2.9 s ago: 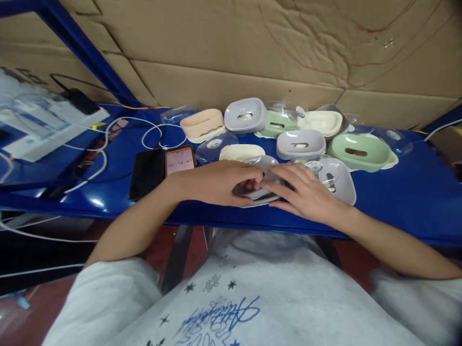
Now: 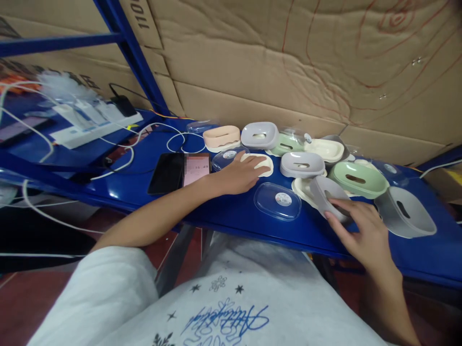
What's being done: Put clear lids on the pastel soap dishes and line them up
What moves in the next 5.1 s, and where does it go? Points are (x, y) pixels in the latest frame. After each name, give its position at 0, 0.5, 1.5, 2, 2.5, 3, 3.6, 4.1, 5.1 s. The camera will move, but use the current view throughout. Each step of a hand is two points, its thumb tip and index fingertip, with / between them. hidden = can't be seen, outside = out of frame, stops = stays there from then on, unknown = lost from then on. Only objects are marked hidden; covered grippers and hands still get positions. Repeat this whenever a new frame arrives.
lavender soap dish: (331, 198) (330, 199) (283, 180) (279, 192) (270, 190) (273, 188) (274, 178) (279, 178) (282, 184)
clear lid with sticker: (277, 201) (275, 190) (266, 191) (250, 159) (264, 160) (255, 160) stops
cream drip tray: (305, 189) (305, 189) (305, 189) (305, 189) (305, 189) (312, 190) (305, 191) (292, 194) (286, 196)
left hand: (258, 177)/(269, 171) (267, 202)/(276, 192) (268, 203)/(282, 180) (246, 172)/(253, 155) (260, 170)/(262, 155) (263, 180)/(270, 176) (273, 188)/(275, 181) (274, 194)/(277, 187) (269, 200)/(275, 196)
right hand: (327, 214)/(327, 200) (317, 217)/(322, 199) (287, 205)/(284, 182) (285, 214)/(279, 192) (288, 207)/(273, 198) (298, 194)/(296, 182) (296, 202)/(293, 176) (291, 208)/(302, 163) (297, 205)/(289, 182)

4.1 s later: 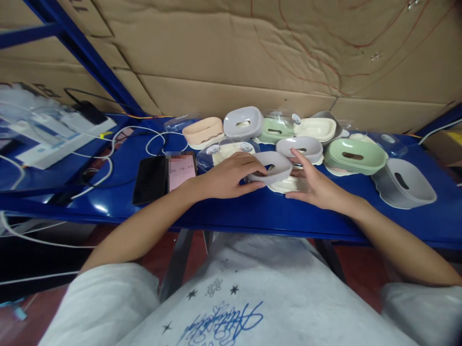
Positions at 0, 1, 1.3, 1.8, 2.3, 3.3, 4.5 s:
lavender soap dish: (270, 167) (275, 173) (275, 173) (275, 171) (277, 172) (274, 177) (274, 173)
left hand: (264, 186)/(267, 178) (261, 192)/(267, 187) (263, 192)/(270, 186) (262, 194)/(274, 183) (262, 191)/(280, 177) (266, 199)/(274, 185) (259, 190)/(278, 182)
right hand: (285, 197)/(291, 148) (292, 192)/(280, 170) (292, 191)/(281, 167) (291, 189)/(283, 166) (293, 187)/(284, 168) (292, 191)/(279, 172) (288, 189)/(279, 172)

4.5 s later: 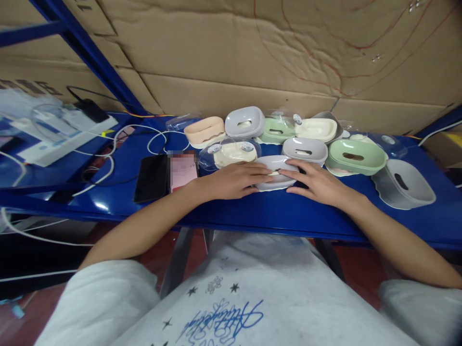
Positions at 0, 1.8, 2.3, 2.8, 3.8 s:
lavender soap dish: (275, 173) hidden hidden hidden (434, 177)
lavender soap dish on cream base: (305, 151) (305, 151) (305, 151) (305, 151) (281, 178)
clear lid with sticker: (240, 152) (242, 154) (261, 170) (262, 171) (252, 152)
left hand: (260, 190)/(279, 182) (245, 162)/(243, 142) (256, 183)/(262, 160) (257, 183)/(262, 160) (270, 196)/(281, 182)

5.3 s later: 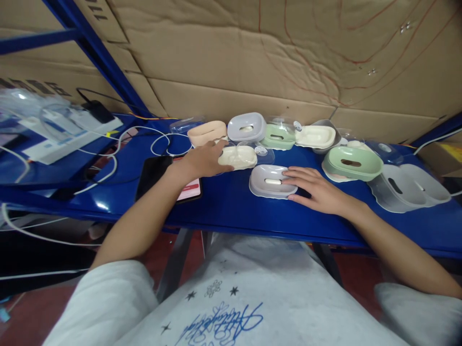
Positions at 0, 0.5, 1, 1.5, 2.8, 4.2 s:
clear lid with sticker: (226, 156) (228, 155) (221, 138) (273, 177) stops
left hand: (234, 168)/(229, 143) (236, 169)/(236, 149) (233, 147)/(231, 130) (268, 197)/(281, 181) (263, 190)/(271, 179) (261, 189)/(271, 178)
right hand: (290, 198)/(280, 185) (290, 198)/(280, 185) (289, 198)/(279, 185) (290, 199)/(282, 170) (292, 196)/(284, 171) (288, 201)/(283, 167)

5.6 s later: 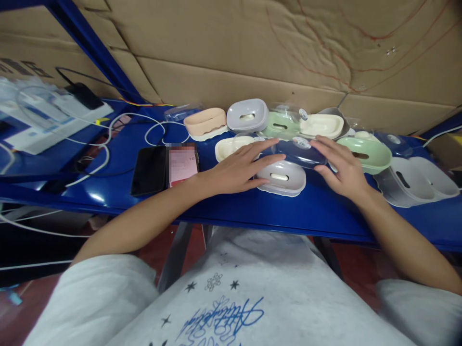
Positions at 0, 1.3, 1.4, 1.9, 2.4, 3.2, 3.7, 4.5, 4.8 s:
lavender soap dish on cream base: (281, 178) (278, 175) (278, 175) (277, 174) (304, 154) stops
lavender soap dish: (247, 115) (247, 115) (247, 115) (247, 115) (247, 115) (247, 115) (248, 127) (264, 170) (268, 173)
clear lid with sticker: (256, 144) (256, 144) (256, 144) (245, 148) (261, 162) (271, 172) (278, 167) (289, 156) (289, 158)
clear lid with sticker: (297, 153) (391, 143) (391, 142) (396, 142) stops
cream drip tray: (235, 148) (235, 148) (235, 148) (243, 150) (259, 165) (260, 175) (260, 175) (260, 175) hidden
left hand: (268, 181)/(285, 159) (244, 162)/(250, 145) (245, 162)/(249, 142) (242, 159)/(236, 143) (257, 174)/(256, 155) (243, 148)/(246, 126) (239, 143)/(243, 137) (254, 192)/(265, 178) (258, 190)/(264, 180)
right hand: (314, 166)/(310, 141) (384, 143)/(396, 135) (385, 137)/(398, 126) (289, 192)/(280, 179) (295, 179)/(287, 159) (288, 188)/(279, 167) (293, 184)/(289, 170) (311, 156)/(309, 152) (303, 169)/(297, 154)

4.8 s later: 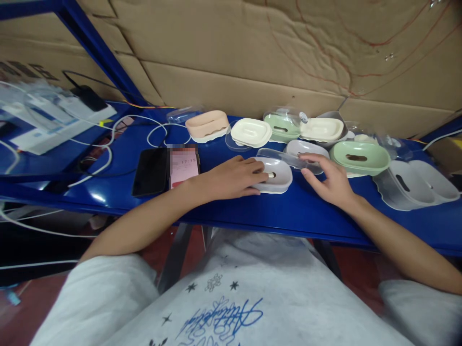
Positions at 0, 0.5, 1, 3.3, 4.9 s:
lavender soap dish: (269, 175) (270, 180) (274, 177) (448, 176) hidden
clear lid with sticker: (289, 161) (272, 175) (274, 170) (449, 164) hidden
cream drip tray: (251, 132) (251, 132) (251, 132) (265, 164) (269, 167)
peach soap dish: (206, 123) (206, 123) (206, 123) (206, 123) (229, 113)
left hand: (258, 192)/(264, 183) (255, 194)/(279, 165) (257, 187)/(277, 164) (264, 178)/(269, 173) (222, 129)/(224, 123)
right hand: (303, 171)/(297, 157) (294, 185)/(287, 171) (290, 191)/(281, 172) unknown

